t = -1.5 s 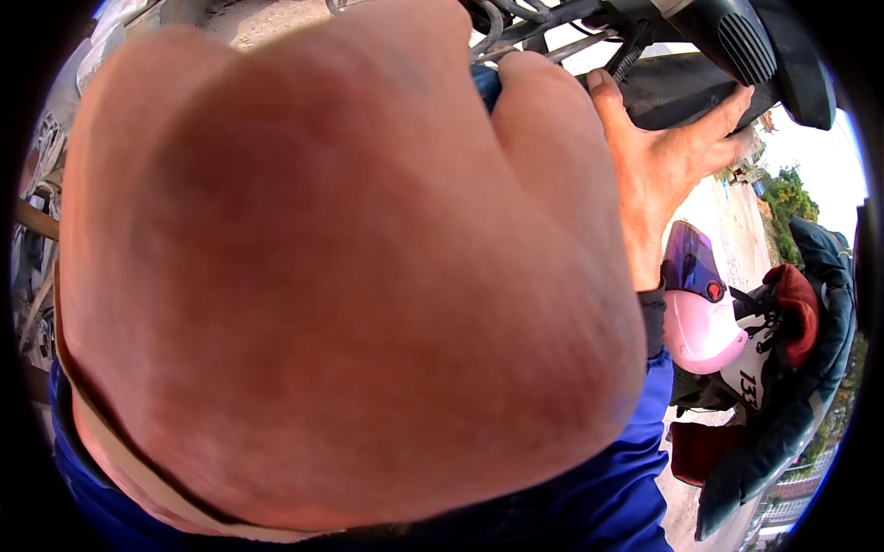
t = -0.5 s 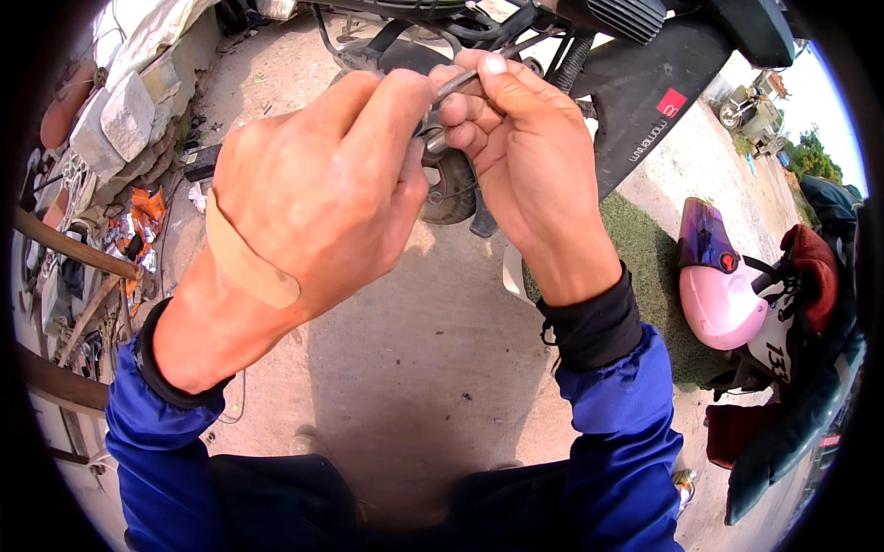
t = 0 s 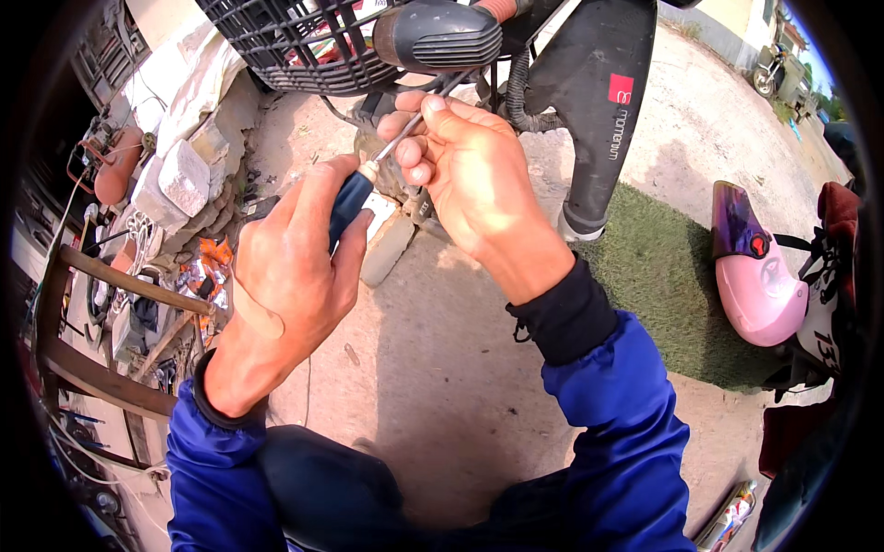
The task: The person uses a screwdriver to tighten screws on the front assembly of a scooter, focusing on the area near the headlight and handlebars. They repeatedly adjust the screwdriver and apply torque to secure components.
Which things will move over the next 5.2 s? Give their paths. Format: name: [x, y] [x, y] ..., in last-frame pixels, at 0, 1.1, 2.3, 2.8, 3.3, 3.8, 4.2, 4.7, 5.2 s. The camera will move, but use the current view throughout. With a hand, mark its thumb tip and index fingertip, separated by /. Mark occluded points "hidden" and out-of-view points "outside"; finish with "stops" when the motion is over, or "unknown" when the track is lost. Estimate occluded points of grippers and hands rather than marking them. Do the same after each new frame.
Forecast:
left hand: [360, 216]/[351, 167] [355, 215]/[347, 167] [354, 223]/[344, 175] [344, 223]/[353, 172] [342, 211]/[357, 160] [342, 221]/[330, 173] [343, 200]/[346, 177] [331, 191]/[350, 179] [326, 191]/[360, 191]
right hand: [430, 99]/[397, 106] [429, 100]/[398, 102] [495, 90]/[473, 100] [490, 91]/[476, 84] [412, 94]/[387, 112] [422, 87]/[391, 102] [429, 81]/[396, 91] [435, 77]/[402, 84] [437, 74]/[408, 78]

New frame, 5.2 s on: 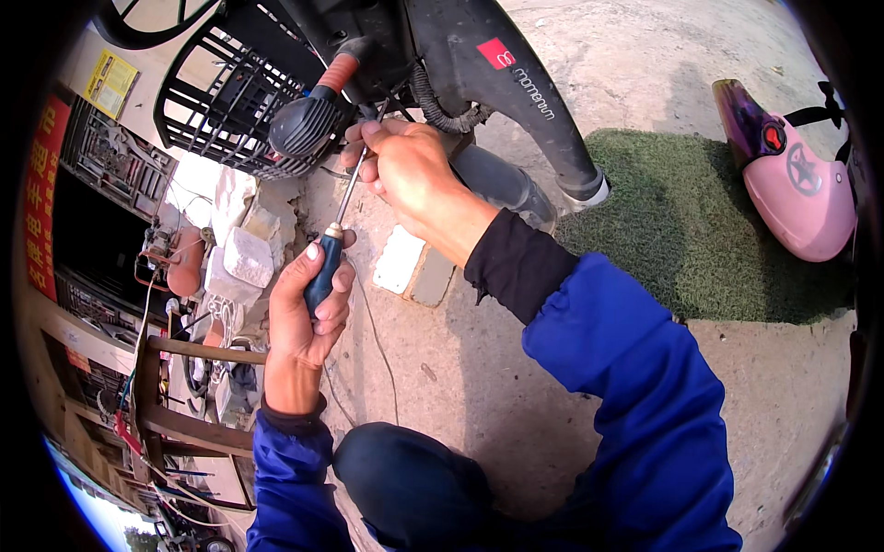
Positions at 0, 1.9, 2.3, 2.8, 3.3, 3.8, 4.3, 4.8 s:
left hand: [312, 251]/[342, 241] [324, 255]/[308, 223] [340, 254]/[316, 222] [333, 246]/[313, 225] [335, 252]/[314, 224] [302, 240]/[326, 225] [308, 242]/[332, 224] [315, 242]/[340, 223]
right hand: [366, 125]/[346, 139] [360, 121]/[345, 141] [364, 122]/[350, 139] [361, 121]/[349, 136] [362, 117]/[348, 134] [423, 86]/[454, 21] [438, 79]/outside [443, 129]/[441, 22]

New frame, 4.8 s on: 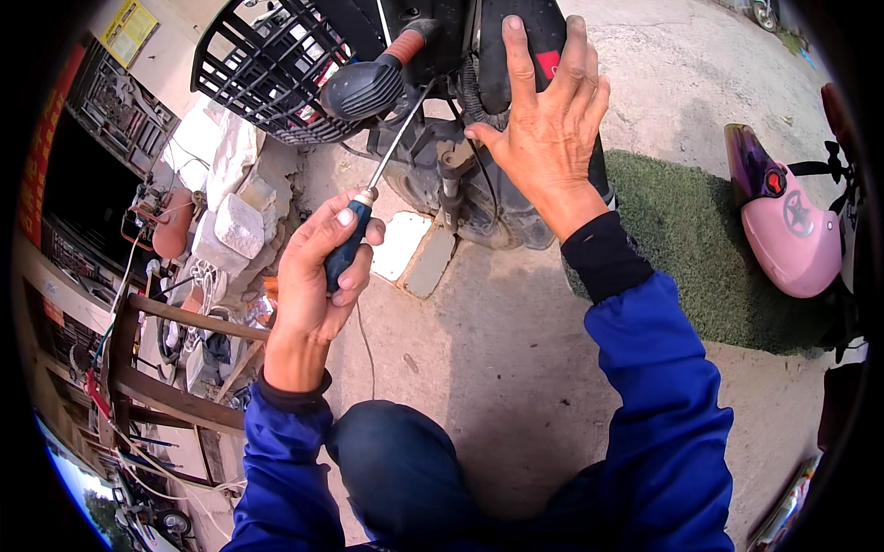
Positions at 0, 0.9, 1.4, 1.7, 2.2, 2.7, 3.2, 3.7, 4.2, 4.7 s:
left hand: [342, 209]/[368, 196] [337, 225]/[345, 198] [352, 228]/[349, 193] [342, 211]/[364, 197] [331, 217]/[351, 192] [334, 224]/[335, 191] [342, 228]/[336, 194] [351, 222]/[352, 189] [358, 225]/[351, 193] [348, 223]/[348, 189]
right hand: [478, 123]/[511, 24] [482, 113]/[492, 40] [482, 112]/[498, 37] [478, 113]/[493, 33] [484, 113]/[501, 37] [485, 114]/[502, 35] [489, 82]/outside [500, 76]/outside [493, 77]/outside [495, 63]/[566, 2]

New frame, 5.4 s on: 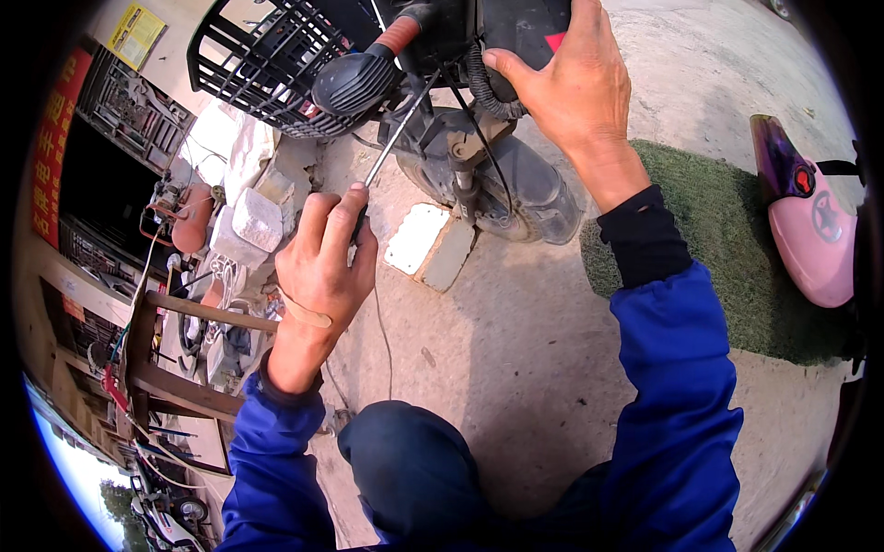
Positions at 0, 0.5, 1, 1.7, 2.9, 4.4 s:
left hand: [359, 223]/[356, 184] [360, 222]/[355, 181] [345, 215]/[363, 210] [361, 227]/[344, 193] [337, 218]/[351, 202] [343, 207]/[354, 194]
right hand: [507, 53]/outside [453, 95]/[468, 94] [400, 114]/[380, 128] [407, 103]/[385, 117] [409, 96]/[388, 106] [409, 90]/[392, 101]

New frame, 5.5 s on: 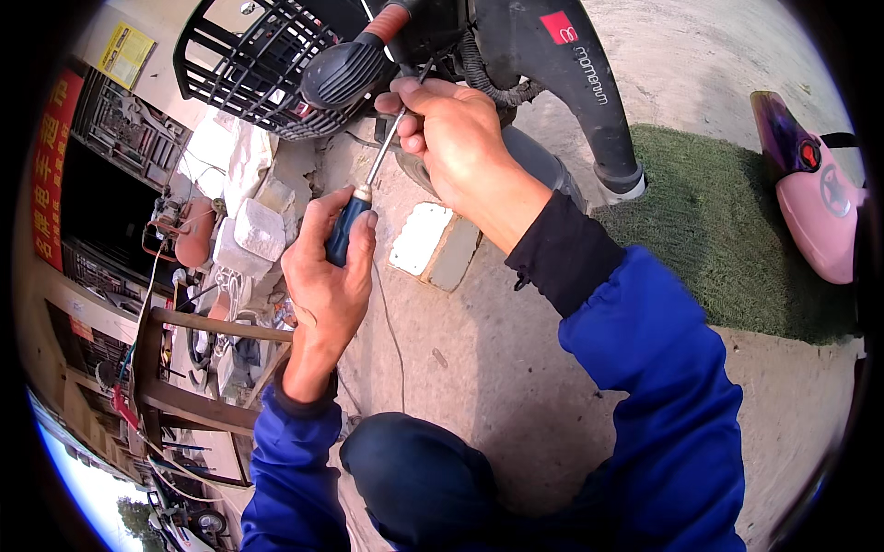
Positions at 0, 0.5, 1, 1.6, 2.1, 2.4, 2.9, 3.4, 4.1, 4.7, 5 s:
blue-handled screwdriver: [366, 188] [366, 188] [356, 187] [368, 186] [400, 187] [412, 182] [425, 237] [423, 213] [399, 188] [368, 183] [368, 187]
left hand: [367, 216]/[349, 196] [371, 214]/[354, 189] [349, 206]/[346, 194] [381, 222]/[355, 186] [377, 224]/[390, 185] [369, 239]/[387, 199] [403, 304]/[407, 257] [379, 264]/[403, 231] [373, 258]/[366, 212] [322, 213]/[354, 194] [369, 231]/[352, 191]
right hand: [405, 82]/[396, 99] [406, 80]/[390, 96] [400, 87]/[387, 107] [412, 86]/[395, 95] [438, 78]/[420, 89] [440, 73]/[418, 90] [437, 115]/[426, 131] [435, 91]/[426, 108] [434, 69]/[413, 90] [422, 71]/[401, 91] [440, 69]/[448, 74]

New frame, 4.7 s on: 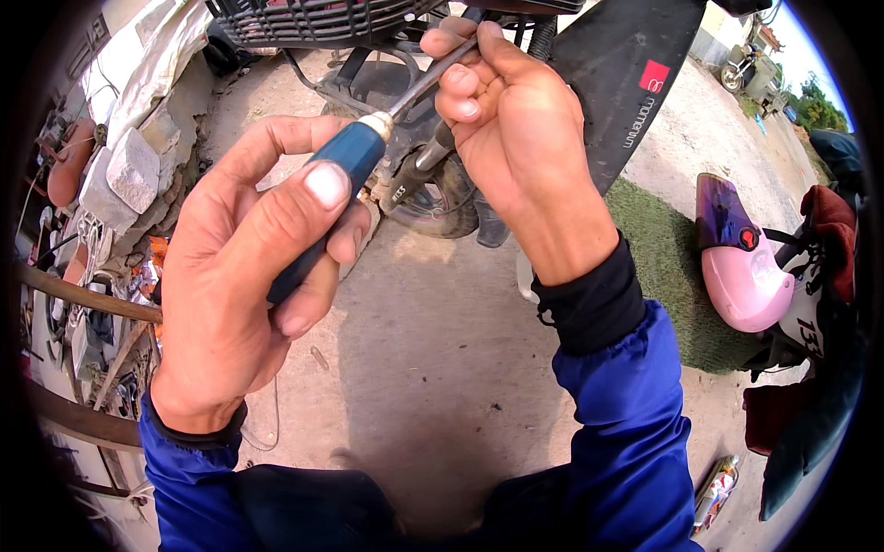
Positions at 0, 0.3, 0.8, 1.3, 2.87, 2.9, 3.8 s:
blue-handled screwdriver: [374, 127] [392, 132] [353, 141] [372, 147] [347, 125] [351, 125] [357, 137]
left hand: [319, 146]/[355, 135] [370, 200]/[363, 129] [353, 169]/[352, 131] [354, 173]/[367, 143] [339, 166]/[334, 124] [340, 163]/[340, 119] [320, 145]/[338, 120]
right hand: [498, 27]/[460, 32] [551, 41]/[536, 48] [643, 26]/[636, 35] [638, 29]/[639, 48] [628, 37]/[637, 56] [629, 37]/[638, 55] [641, 38]/[641, 52]

